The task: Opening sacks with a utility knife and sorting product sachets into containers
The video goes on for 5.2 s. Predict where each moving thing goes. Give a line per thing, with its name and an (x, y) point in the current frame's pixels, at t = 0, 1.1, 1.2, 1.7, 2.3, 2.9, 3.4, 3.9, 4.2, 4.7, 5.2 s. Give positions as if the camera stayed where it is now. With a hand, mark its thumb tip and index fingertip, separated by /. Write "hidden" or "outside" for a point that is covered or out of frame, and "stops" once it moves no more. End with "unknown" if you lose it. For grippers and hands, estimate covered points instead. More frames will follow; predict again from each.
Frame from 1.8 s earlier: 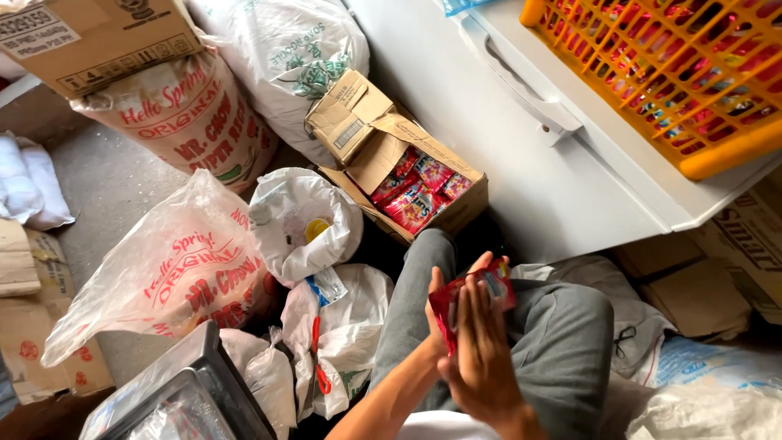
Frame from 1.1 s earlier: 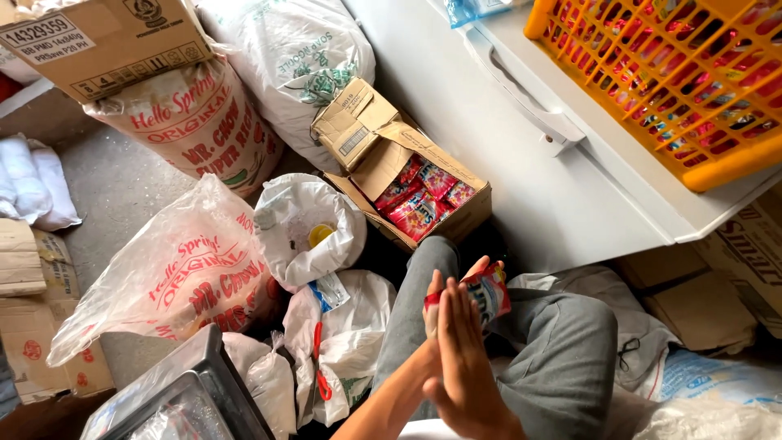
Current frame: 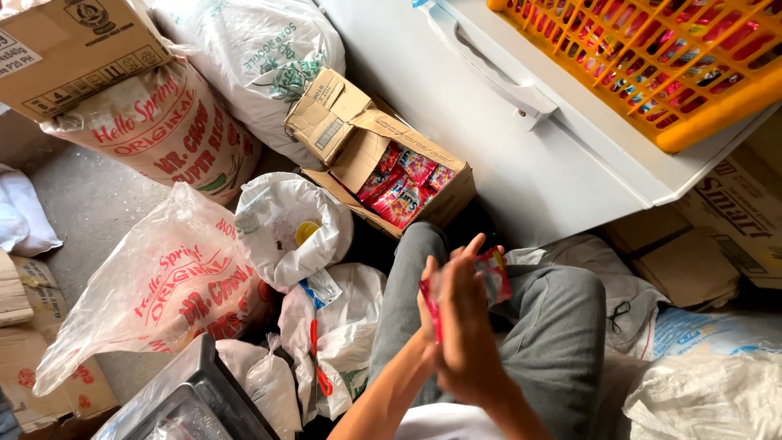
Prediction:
red Surf detergent sachet: (479, 286) (466, 285) (465, 291) (477, 285) (473, 299) (461, 294) (490, 289) (456, 280) (463, 279) (444, 270) (455, 279)
small white wiping cloth: hidden (480, 266) (486, 277) (489, 303) (561, 298) (503, 285) (472, 268) hidden hidden hidden hidden
left hand: (429, 257)/(482, 239) (416, 260)/(483, 234) (412, 264)/(485, 237) (469, 271)/(467, 236) (431, 256)/(521, 258) (407, 262)/(483, 258) (443, 270)/(475, 291) (403, 250)/(473, 239) (421, 267)/(422, 259) (385, 244)/(462, 226) (413, 250)/(486, 239)
right hand: (428, 341)/(447, 266) (444, 343)/(470, 273) (448, 335)/(478, 272) (490, 319)/(481, 310) (561, 289)/(561, 284) (504, 295)/(508, 272) (457, 345)/(470, 275) (429, 352)/(433, 282) (429, 367)/(427, 284) (425, 358)/(439, 284) (453, 308)/(476, 254)

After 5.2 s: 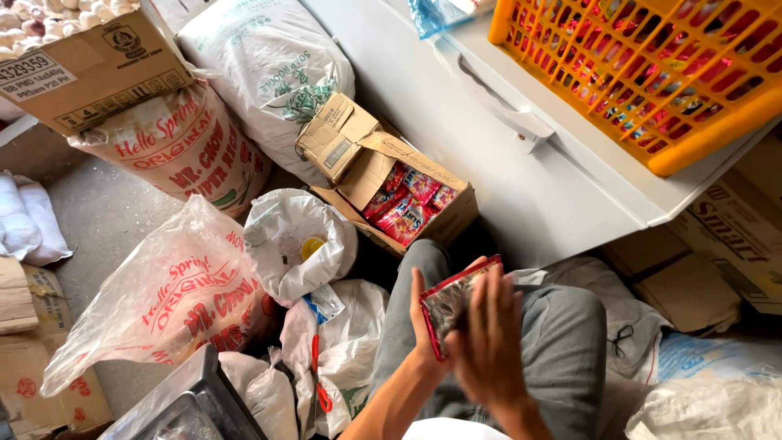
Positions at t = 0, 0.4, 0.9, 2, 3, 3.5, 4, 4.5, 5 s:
red Surf detergent sachet: (457, 303) (454, 311) (458, 310) (474, 326) (722, 193) outside hidden hidden hidden
small white wiping cloth: hidden hidden hidden (466, 383) hidden hidden (573, 242) (544, 396) (534, 374)
left hand: (417, 273)/(488, 265) (422, 286)/(483, 280) (426, 277)/(490, 272) (446, 302)/(473, 296) (376, 167)/(403, 186) (182, 111)/(195, 134) (441, 263)/(477, 274) (410, 238)/(403, 231) (414, 232)/(416, 230)
right hand: (454, 331)/(478, 280) (449, 347)/(472, 289) (466, 320)/(487, 265) (474, 378)/(467, 371) (734, 208)/(718, 209) outside (557, 230)/(545, 231) (535, 374)/(525, 372) (534, 350)/(521, 351)

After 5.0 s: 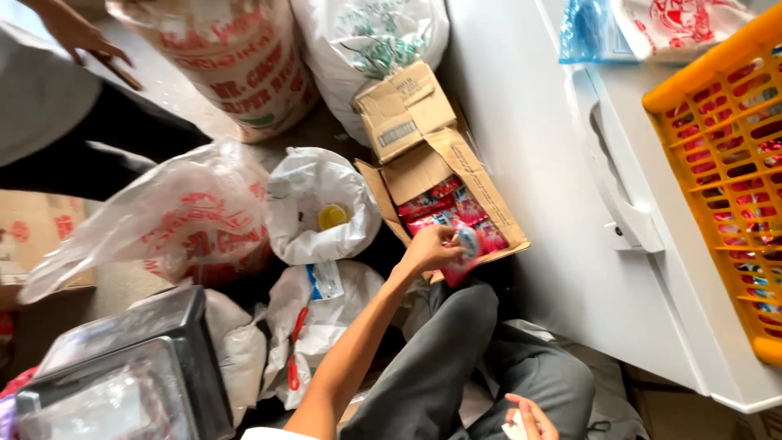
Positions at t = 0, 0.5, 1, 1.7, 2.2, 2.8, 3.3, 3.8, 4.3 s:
red Surf detergent sachet: (455, 248) (511, 362) (495, 389) (509, 399) (519, 402) (492, 380) (496, 396) (499, 406) (525, 395)
small white wiping cloth: (514, 427) (522, 403) (547, 416) outside (535, 407) (529, 403) (576, 415) (558, 413) (540, 411)
left hand: (457, 252)/(459, 249) (470, 365)/(494, 351) (487, 331)/(558, 366) (469, 326)/(551, 370) (483, 341)/(540, 376) (448, 330)/(519, 349) (464, 332)/(546, 380) (486, 345)/(562, 383) (490, 327)/(566, 367)
right hand: (524, 406)/(509, 397) (591, 393)/(513, 360) (516, 392)/(522, 401) (593, 433)/(619, 419) (474, 435)/(531, 389) outside/(500, 387) (489, 434)/(540, 384) (503, 435)/(557, 391) outside/(517, 395)

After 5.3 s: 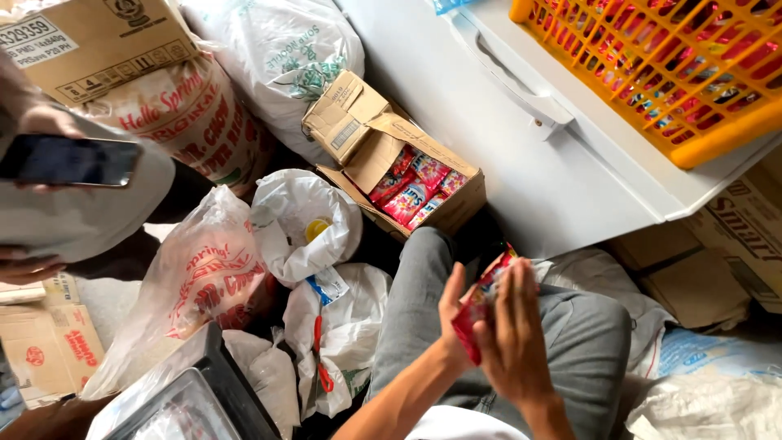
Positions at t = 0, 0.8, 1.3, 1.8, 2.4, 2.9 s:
red Surf detergent sachet: (484, 303) (501, 289) (526, 298) (490, 280) (471, 275) (467, 259)
small white wiping cloth: hidden (565, 289) (531, 293) (487, 297) (470, 300) (465, 297)
left hand: (460, 267)/(522, 268) (483, 265)/(520, 241) (502, 279)/(501, 242) (456, 266)/(478, 283) (425, 250)/(485, 245) (421, 231)/(485, 218)
right hand: (480, 322)/(504, 271) (572, 307)/(573, 276) (541, 293)/(533, 283) (441, 366)/(467, 301) (434, 394)/(455, 307) (416, 393)/(451, 302)

